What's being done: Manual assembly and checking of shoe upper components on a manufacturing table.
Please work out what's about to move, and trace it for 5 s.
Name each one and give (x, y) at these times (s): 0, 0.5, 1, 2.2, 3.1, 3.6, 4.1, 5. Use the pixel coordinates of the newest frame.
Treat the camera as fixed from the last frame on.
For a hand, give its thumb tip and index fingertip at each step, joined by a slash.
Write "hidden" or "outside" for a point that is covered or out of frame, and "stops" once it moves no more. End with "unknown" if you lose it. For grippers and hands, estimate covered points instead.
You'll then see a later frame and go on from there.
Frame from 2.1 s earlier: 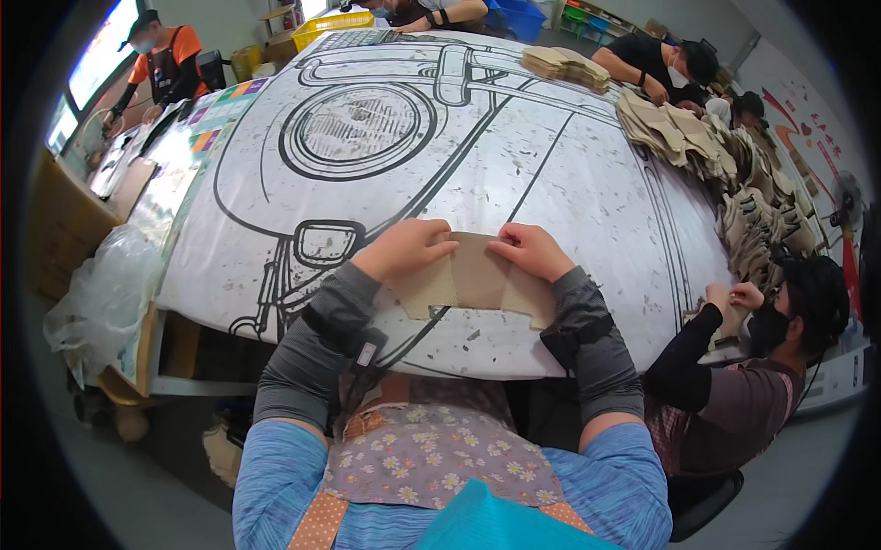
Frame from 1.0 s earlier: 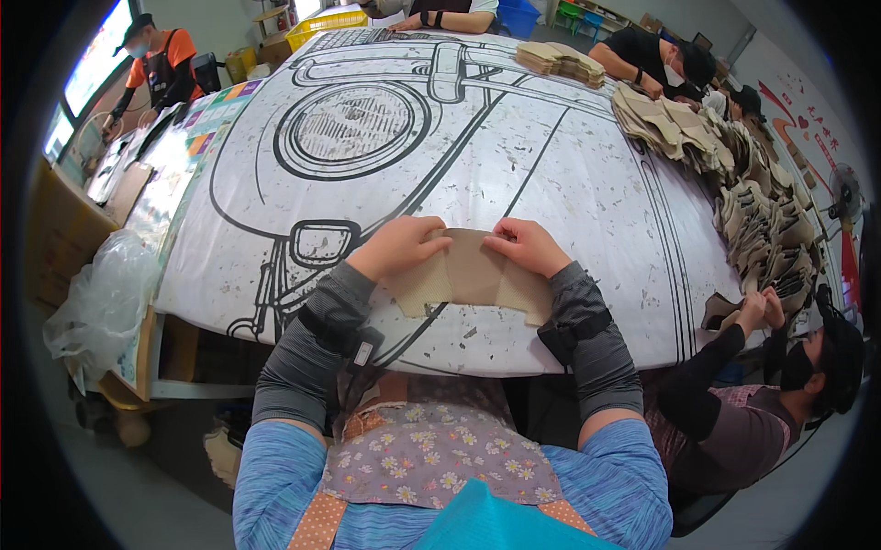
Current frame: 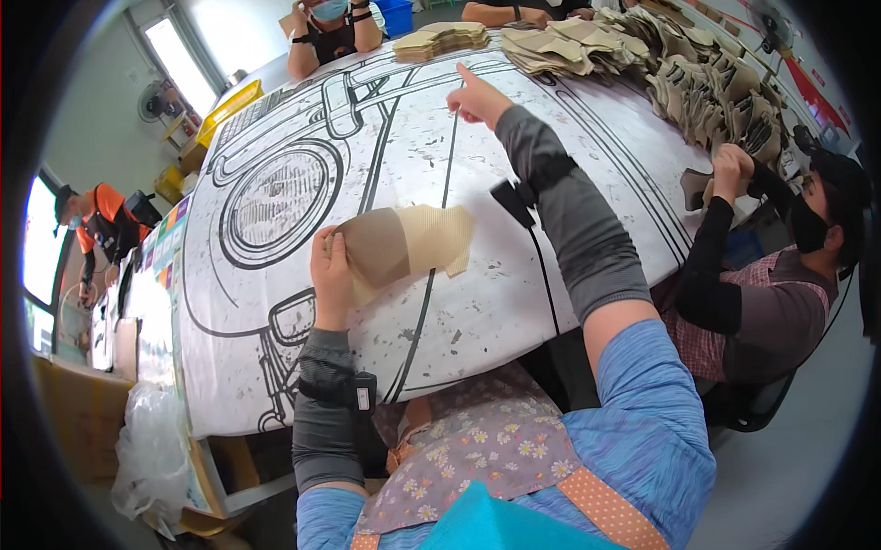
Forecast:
beige mesh shoe panel with brown center: (381, 245) (382, 243) (384, 245) (393, 276) (389, 276) (388, 270) (391, 266) (401, 269)
stack of beige mesh shoe panels: (440, 36) (440, 36) (440, 36) hidden (495, 63) (568, 168) (559, 153) (548, 178)
left hand: (337, 235)/(340, 228) (342, 233)/(345, 226) (344, 234)/(346, 226) (360, 245)/(360, 243) (357, 247)/(357, 247) (356, 242)/(356, 241) (361, 238)/(360, 236) (370, 241)/(367, 235)
right hand: (447, 102)/(456, 67) (501, 70)/(469, 69) (477, 75)/(458, 87) (472, 46)/(447, 70) (514, 49)/(511, 50) (556, 140)/(535, 134) (532, 121)/(516, 116) (516, 185)/(530, 153)

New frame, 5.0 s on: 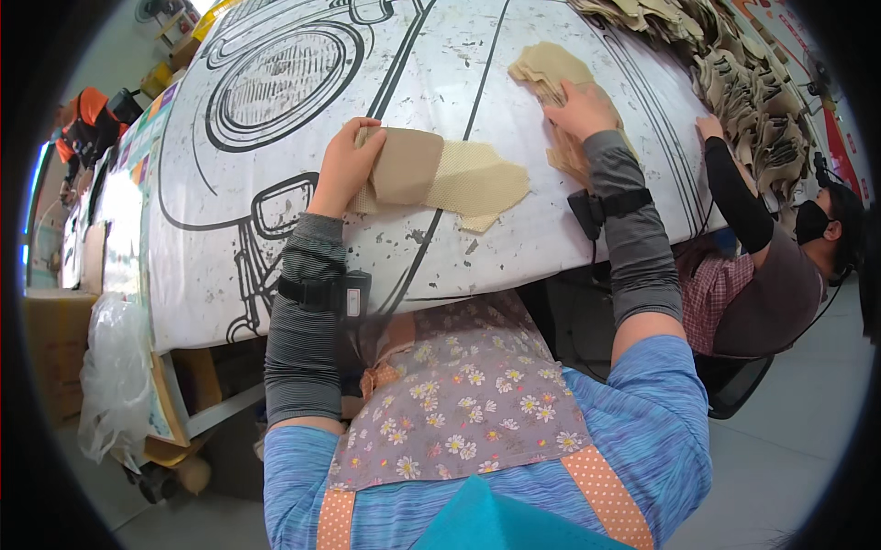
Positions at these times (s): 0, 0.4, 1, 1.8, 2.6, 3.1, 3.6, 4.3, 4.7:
beige mesh shoe panel with brown center: (407, 168) (419, 182) (422, 188) (432, 185) (425, 187) (423, 189) (424, 189) (421, 190) (434, 186)
left hand: (380, 132)/(375, 127) (381, 144)/(379, 141) (386, 159)/(384, 149) (392, 146)/(388, 141) (387, 148)/(376, 149) (385, 148)/(381, 146) (386, 151)/(384, 147) (386, 152)/(384, 149) (397, 150)/(396, 146)
right hand: (543, 108)/(562, 81) (454, 164)/(467, 149) (441, 156)/(454, 143) (449, 144)/(454, 142) (442, 145)/(448, 142) (439, 146)/(446, 142) (441, 146)/(447, 142) (440, 146)/(446, 143) (451, 144)/(455, 140)

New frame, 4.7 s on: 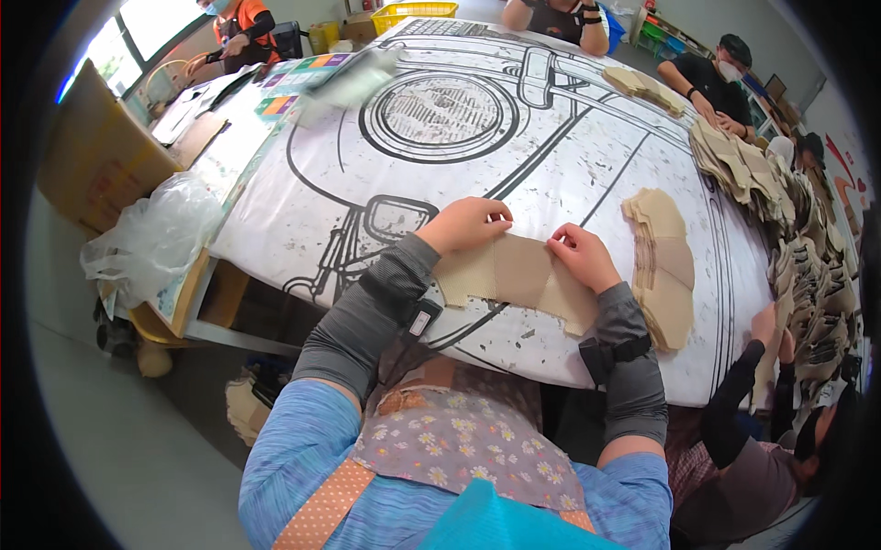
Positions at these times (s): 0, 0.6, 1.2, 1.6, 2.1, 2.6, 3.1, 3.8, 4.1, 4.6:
beige mesh shoe panel with brown center: (520, 271) (508, 268) (511, 273) (510, 340) (512, 381) (536, 271) (527, 277) (516, 308) stops
white shoe upper with black padded collar: (344, 85) (405, 110) (458, 148) (497, 213) (519, 299) (513, 331) stops
left hand: (507, 226)/(507, 222) (368, 112)/(360, 118) (456, 164)/(458, 172) (458, 228)/(468, 218) (494, 351)/(497, 332) (448, 228)/(469, 206) (475, 255)/(513, 239) (465, 296)/(502, 283) stops
right hand: (550, 243)/(554, 242) (542, 239)/(546, 239) (538, 261)/(546, 247) (542, 331)/(552, 303) (557, 384)/(571, 369) (607, 299)/(618, 281) (568, 274)/(564, 253) (563, 307)/(542, 289) (560, 307)/(549, 293) (555, 306)/(547, 295)

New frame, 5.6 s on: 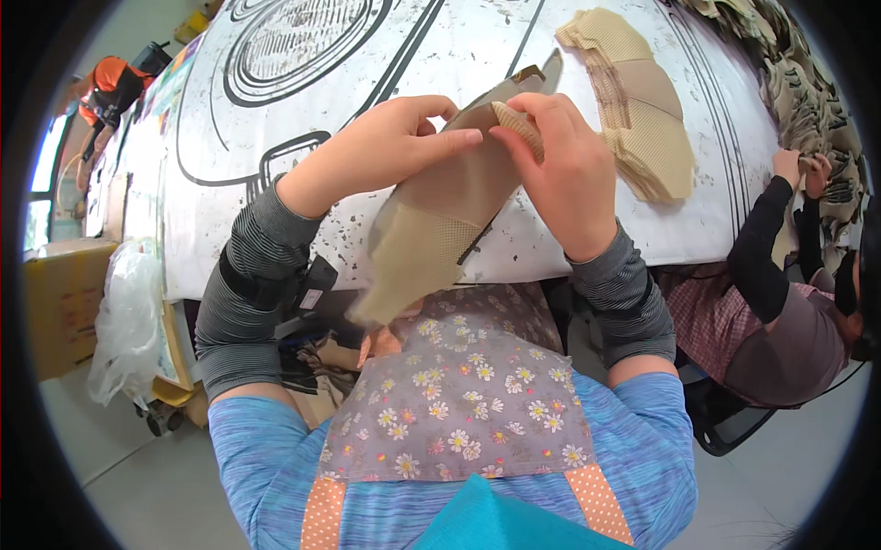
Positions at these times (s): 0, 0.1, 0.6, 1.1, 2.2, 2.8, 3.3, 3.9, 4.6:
beige mesh shoe panel with brown center: (461, 179) (461, 186) (467, 222) (474, 229) (473, 218) (474, 214) (462, 229) (451, 244) (449, 258)
white shoe upper with black padded collar: (498, 94) (505, 100) (540, 142) (541, 175) (479, 297) (439, 286) (386, 171) (381, 197) (379, 211)
left hand: (472, 146)/(454, 153) (467, 143)/(451, 150) (454, 186)/(453, 170) (480, 178)/(480, 170) (444, 192)/(462, 148) (416, 177)/(410, 170) (437, 194)/(420, 193) (414, 199)/(385, 190) (408, 199)/(379, 190)
right hand: (505, 128)/(512, 100) (499, 135)/(509, 114) (511, 167)/(522, 160) (508, 167)/(532, 160) (550, 174)/(564, 156) (492, 192)/(498, 160) (474, 201)/(481, 173) (450, 203)/(480, 199) (426, 206)/(449, 197)

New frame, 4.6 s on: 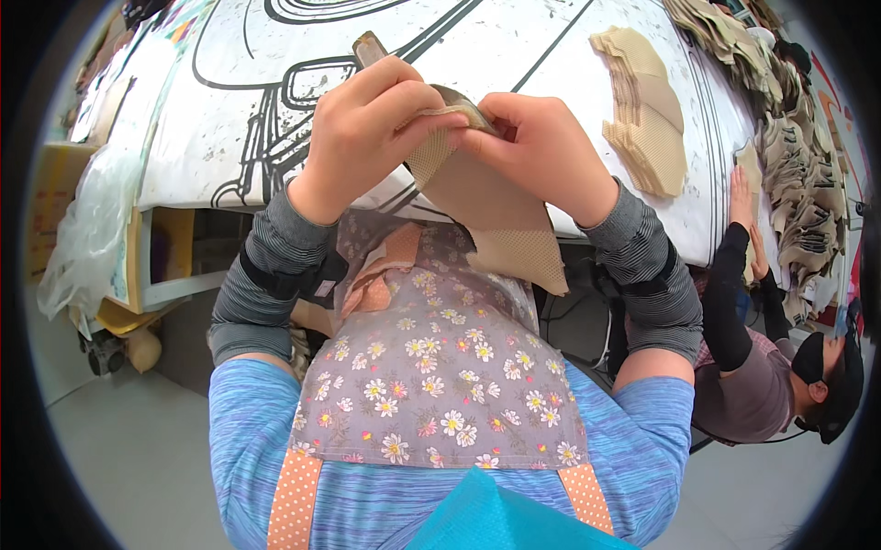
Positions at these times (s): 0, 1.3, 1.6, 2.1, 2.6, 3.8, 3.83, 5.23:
beige mesh shoe panel with brown center: (475, 186) (434, 150) (443, 151) (440, 150) (468, 235) (465, 264) (466, 265) (486, 216)
white shoe upper with black padded collar: (454, 99) (392, 198) (413, 210) (419, 218) (404, 300) (412, 302) (411, 302) (432, 263)
left hand: (453, 120)/(432, 101) (391, 53)/(374, 33) (428, 129)/(415, 123) (403, 228)/(421, 166) (427, 261)/(451, 228) (422, 249)/(451, 223) (422, 246)/(452, 218) (438, 227)/(451, 175)
right hand: (466, 133)/(483, 135) (469, 153)/(473, 149) (465, 137)/(463, 149) (470, 138)/(466, 146) (523, 137)/(527, 132) (424, 167)/(430, 146) (424, 164)/(431, 143) (518, 208)/(496, 171)

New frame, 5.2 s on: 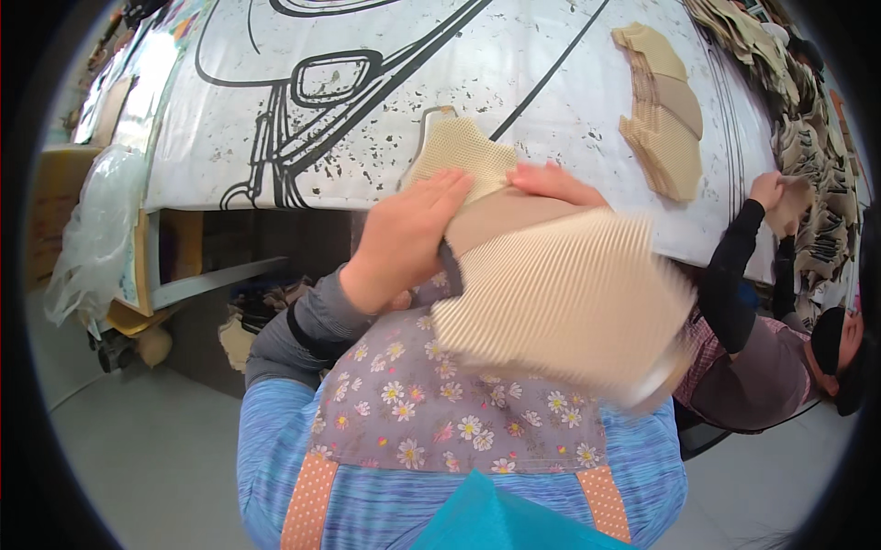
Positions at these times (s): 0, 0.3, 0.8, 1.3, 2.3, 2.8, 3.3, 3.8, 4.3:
beige mesh shoe panel with brown center: (507, 220) (553, 244) (549, 244) (577, 220) (469, 276) (471, 272) (465, 274) (464, 275) (475, 276)
white shoe upper with black padded collar: (452, 268) (521, 304) (529, 304) (563, 287) (529, 284) (532, 271) (526, 269) (528, 294) (532, 269)
left hand: (457, 230)/(470, 177) (491, 266)/(521, 192) (500, 239)/(506, 162) (429, 138)/(452, 92) (402, 247)/(434, 228) (431, 143)/(427, 147) (444, 144)/(429, 149) (446, 146)/(431, 144) (482, 216)/(502, 157)
right hand: (539, 212)/(518, 173) (563, 246)/(562, 216) (585, 270)/(587, 247) (654, 205)/(627, 198) (515, 185)/(528, 192) (531, 190)/(535, 200) (531, 184)/(542, 194) (521, 198)/(515, 180) (554, 213)/(534, 179)

